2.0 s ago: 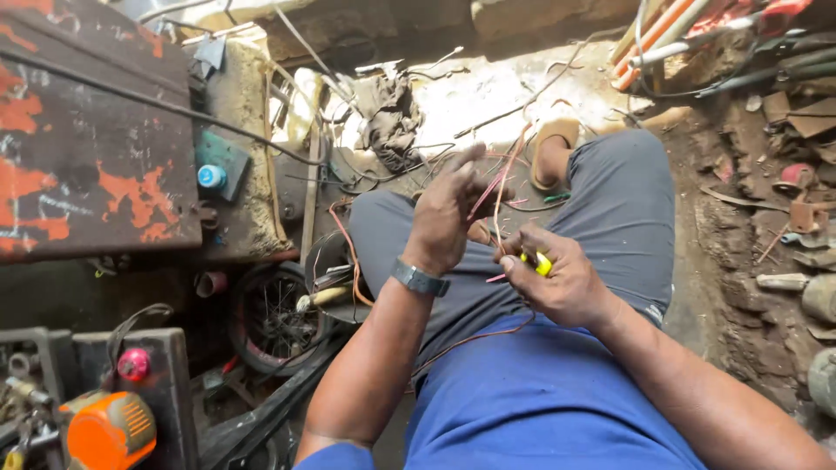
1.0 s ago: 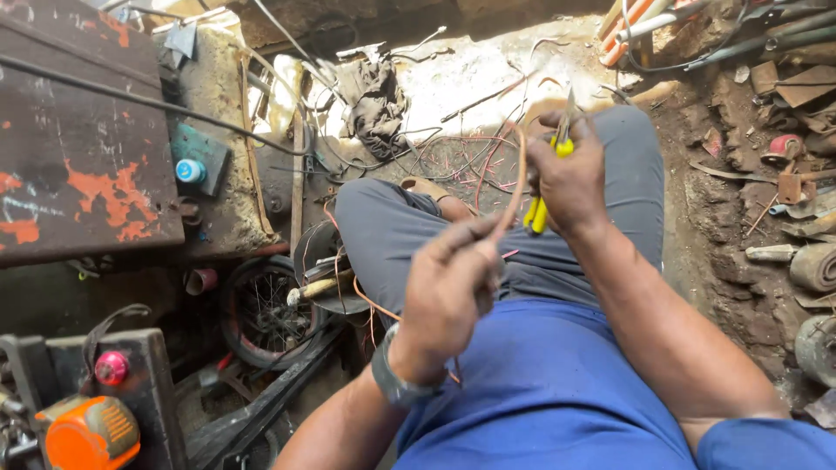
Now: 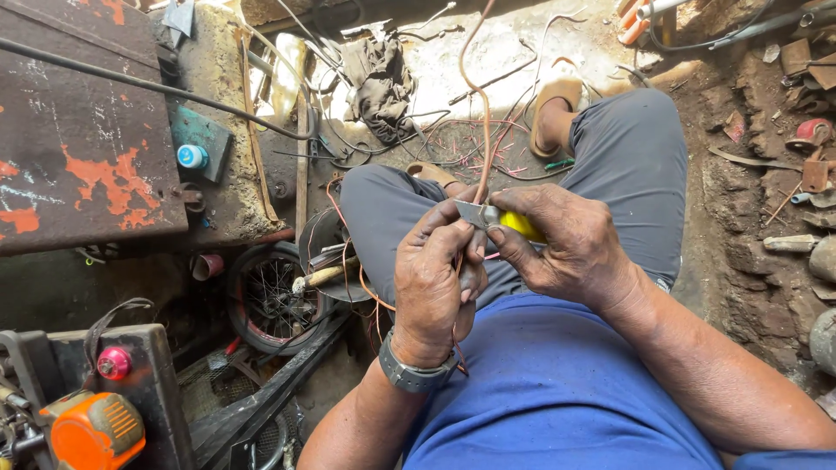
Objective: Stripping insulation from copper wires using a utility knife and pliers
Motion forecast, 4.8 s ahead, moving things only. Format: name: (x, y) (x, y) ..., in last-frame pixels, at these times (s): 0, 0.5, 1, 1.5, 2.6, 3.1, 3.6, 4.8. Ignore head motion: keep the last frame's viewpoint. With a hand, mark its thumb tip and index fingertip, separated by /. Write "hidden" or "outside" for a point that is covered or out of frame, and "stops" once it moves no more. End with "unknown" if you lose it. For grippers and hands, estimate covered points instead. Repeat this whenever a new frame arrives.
yellow utility knife: (519, 223) (519, 217) (523, 210) (587, 150) (526, 221) (568, 189) (553, 210) (526, 222)
copper wire with pink insulation: (478, 202) (479, 194) (479, 190) (472, 223) (485, 205) (491, 245) (471, 228) (479, 202)
left hand: (465, 223)/(478, 187) (466, 220)/(476, 180) (467, 224)/(474, 180) (463, 250)/(467, 201) (468, 246)/(470, 197) (471, 272)/(503, 223) (450, 251)/(478, 204) (464, 242)/(473, 199)
right hand: (493, 229)/(496, 201) (493, 217)/(492, 197) (496, 206)/(491, 189) (569, 134)/(566, 125) (500, 222)/(495, 198) (537, 194)/(533, 173) (523, 211)/(526, 185) (498, 221)/(489, 199)

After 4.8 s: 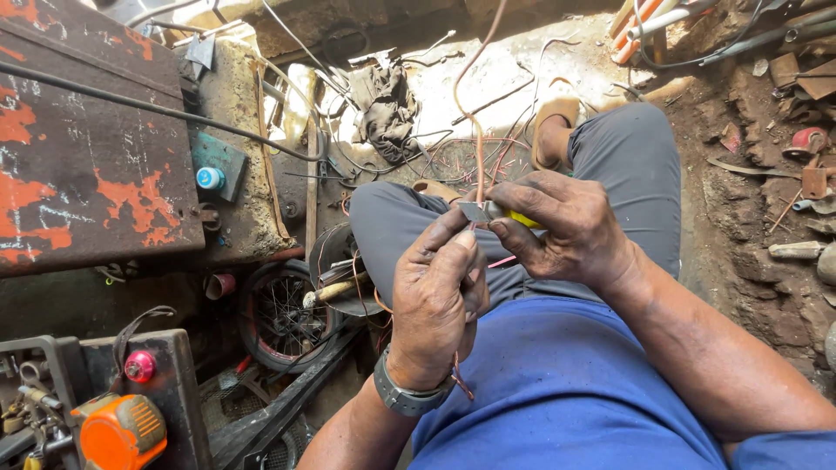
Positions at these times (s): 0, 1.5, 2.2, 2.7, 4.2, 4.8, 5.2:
yellow utility knife: (521, 218) (545, 186) (520, 226) (524, 216) (525, 222) (582, 115) (527, 225)
copper wire with pink insulation: (478, 202) (468, 221) (479, 204) (482, 198) (483, 203) (525, 273) (490, 145)
left hand: (465, 239)/(472, 200) (451, 246)/(477, 190) (461, 240)/(479, 183) (472, 236)/(484, 179) (468, 251)/(481, 197) (512, 335)/(525, 253) (487, 151)/(487, 114)
right hand: (495, 218)/(487, 198) (518, 185)/(521, 165) (496, 232)/(490, 200) (495, 217)/(496, 191) (499, 229)/(498, 194) (556, 106)/(557, 105) (511, 181)/(491, 158)

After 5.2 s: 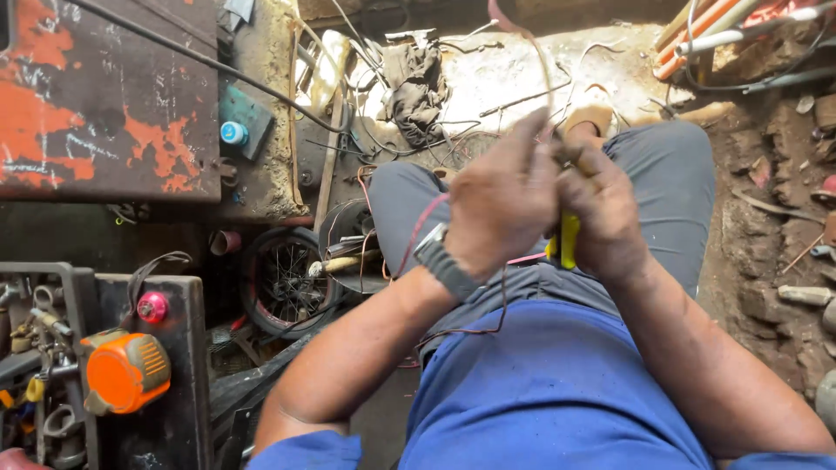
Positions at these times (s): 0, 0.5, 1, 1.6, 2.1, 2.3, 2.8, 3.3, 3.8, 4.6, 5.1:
yellow utility knife: (567, 228) (655, 185) (615, 189) (547, 231) (533, 247) (529, 242) (544, 252) (549, 262) (558, 247) (587, 204) (603, 172)
copper wire with pink insulation: (545, 141) (630, 167) (586, 192) (502, 187) (481, 203) (493, 199) (508, 187) (493, 198) (497, 197) (510, 189) (571, 214)
left hand: (543, 146)/(547, 108) (603, 199)/(600, 167) (596, 220)/(575, 219) (483, 125)/(471, 94) (481, 144)/(458, 115) (491, 143)/(456, 109) (507, 150)/(498, 114) (463, 155)/(473, 142) (466, 157)/(487, 135) (516, 197)/(528, 171) (585, 232)/(590, 199)
right hand: (559, 181)/(541, 155) (666, 159)/(598, 166) (613, 157)/(559, 177) (509, 195)/(514, 174) (499, 224)/(495, 199) (488, 224)/(491, 188) (515, 233)/(510, 197) (513, 228)/(507, 227) (518, 234)/(513, 235) (568, 155)/(560, 138) (574, 134)/(579, 128)

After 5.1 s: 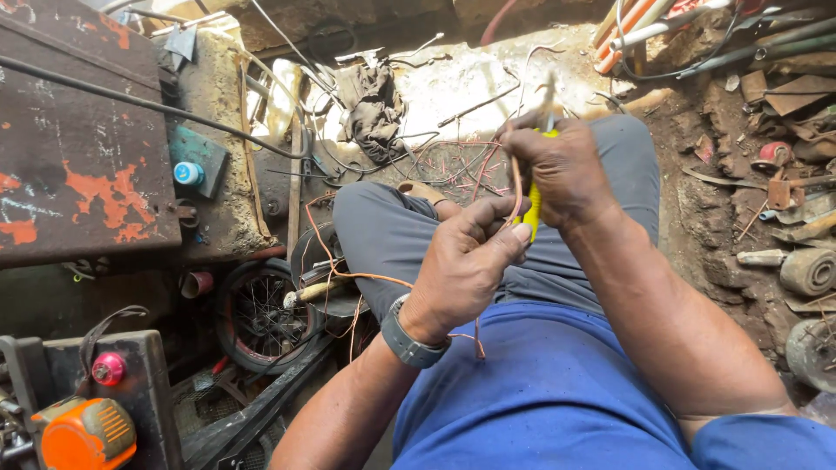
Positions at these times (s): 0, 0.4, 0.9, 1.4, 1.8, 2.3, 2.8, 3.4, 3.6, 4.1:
yellow utility knife: (539, 170) (538, 248) (531, 222) (493, 240) (490, 240) (489, 244) (493, 241) (517, 158) (520, 145) (460, 227)
copper wire with pink insulation: (513, 213) (472, 228) (458, 240) (449, 227) (449, 228) (448, 229) (451, 227) (477, 269) (439, 251) (424, 201)
left hand: (523, 230)/(525, 197) (474, 252)/(477, 210) (443, 258)/(461, 222) (434, 262)/(446, 207) (435, 267)/(445, 208) (435, 268)/(444, 206) (437, 268)/(446, 206) (451, 325)/(476, 264) (419, 286)/(439, 242) (423, 207)/(412, 164)
right hand: (507, 137)/(511, 131) (516, 202)/(512, 206) (525, 235)/(517, 204) (481, 253)/(472, 217) (478, 253)/(469, 219) (479, 255)/(466, 220) (482, 252)/(472, 217) (507, 165)/(501, 142) (514, 149)/(506, 142) (418, 246)/(427, 233)

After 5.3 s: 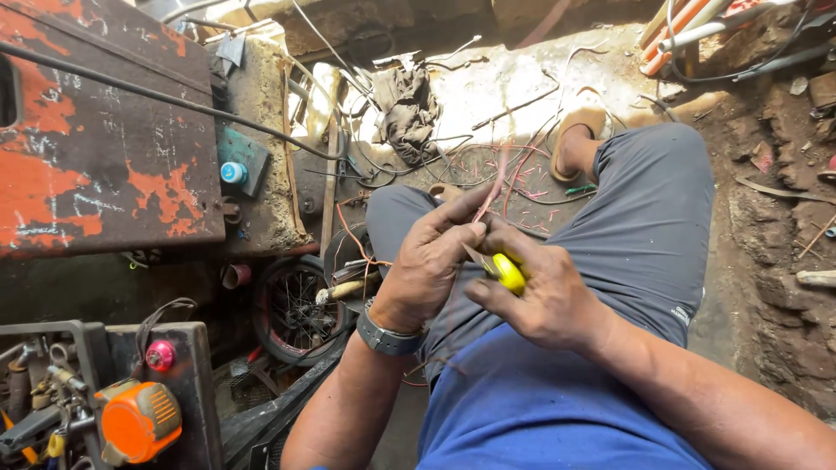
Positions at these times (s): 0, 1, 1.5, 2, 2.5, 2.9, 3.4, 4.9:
yellow utility knife: (504, 272) (515, 254) (507, 259) (500, 247) (494, 214) (576, 151) (475, 239) (453, 217)
copper wire with pink insulation: (481, 214) (475, 235) (464, 240) (451, 241) (442, 223) (413, 267) (422, 243) (420, 212)
left hand: (475, 229)/(489, 184) (453, 260)/(475, 213) (445, 274)/(467, 225) (434, 278)/(453, 219) (425, 255)/(438, 212) (402, 289)/(420, 231) (404, 290)/(422, 229) (410, 221)/(412, 184)
right hand: (466, 283)/(478, 255) (485, 255)/(483, 235) (481, 267)/(479, 235) (470, 261)/(462, 236) (457, 238)/(457, 209) (546, 147)/(551, 129) (446, 265)/(433, 230) (423, 230)/(435, 197)

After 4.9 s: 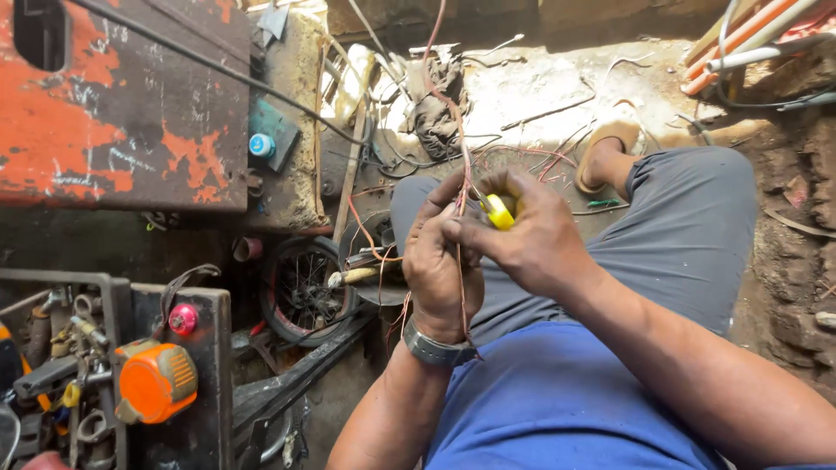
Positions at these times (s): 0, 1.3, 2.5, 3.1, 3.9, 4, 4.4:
yellow utility knife: (496, 211) (542, 252) (588, 177) (586, 185) (506, 241) (499, 245) (498, 245)
copper wire with pink insulation: (462, 202) (498, 207) (549, 199) (538, 219) (459, 221) (458, 225) (456, 231)
left hand: (450, 210)/(456, 172) (475, 155)/(462, 131) (537, 211)/(551, 187) (523, 232)/(544, 196) (449, 247)/(462, 196) stops
right hand: (465, 221)/(479, 188) (504, 241)/(493, 228) (551, 152)/(563, 149) (561, 145)/(566, 154) (486, 249)/(475, 222) (482, 253)/(469, 227) (477, 249)/(465, 231)

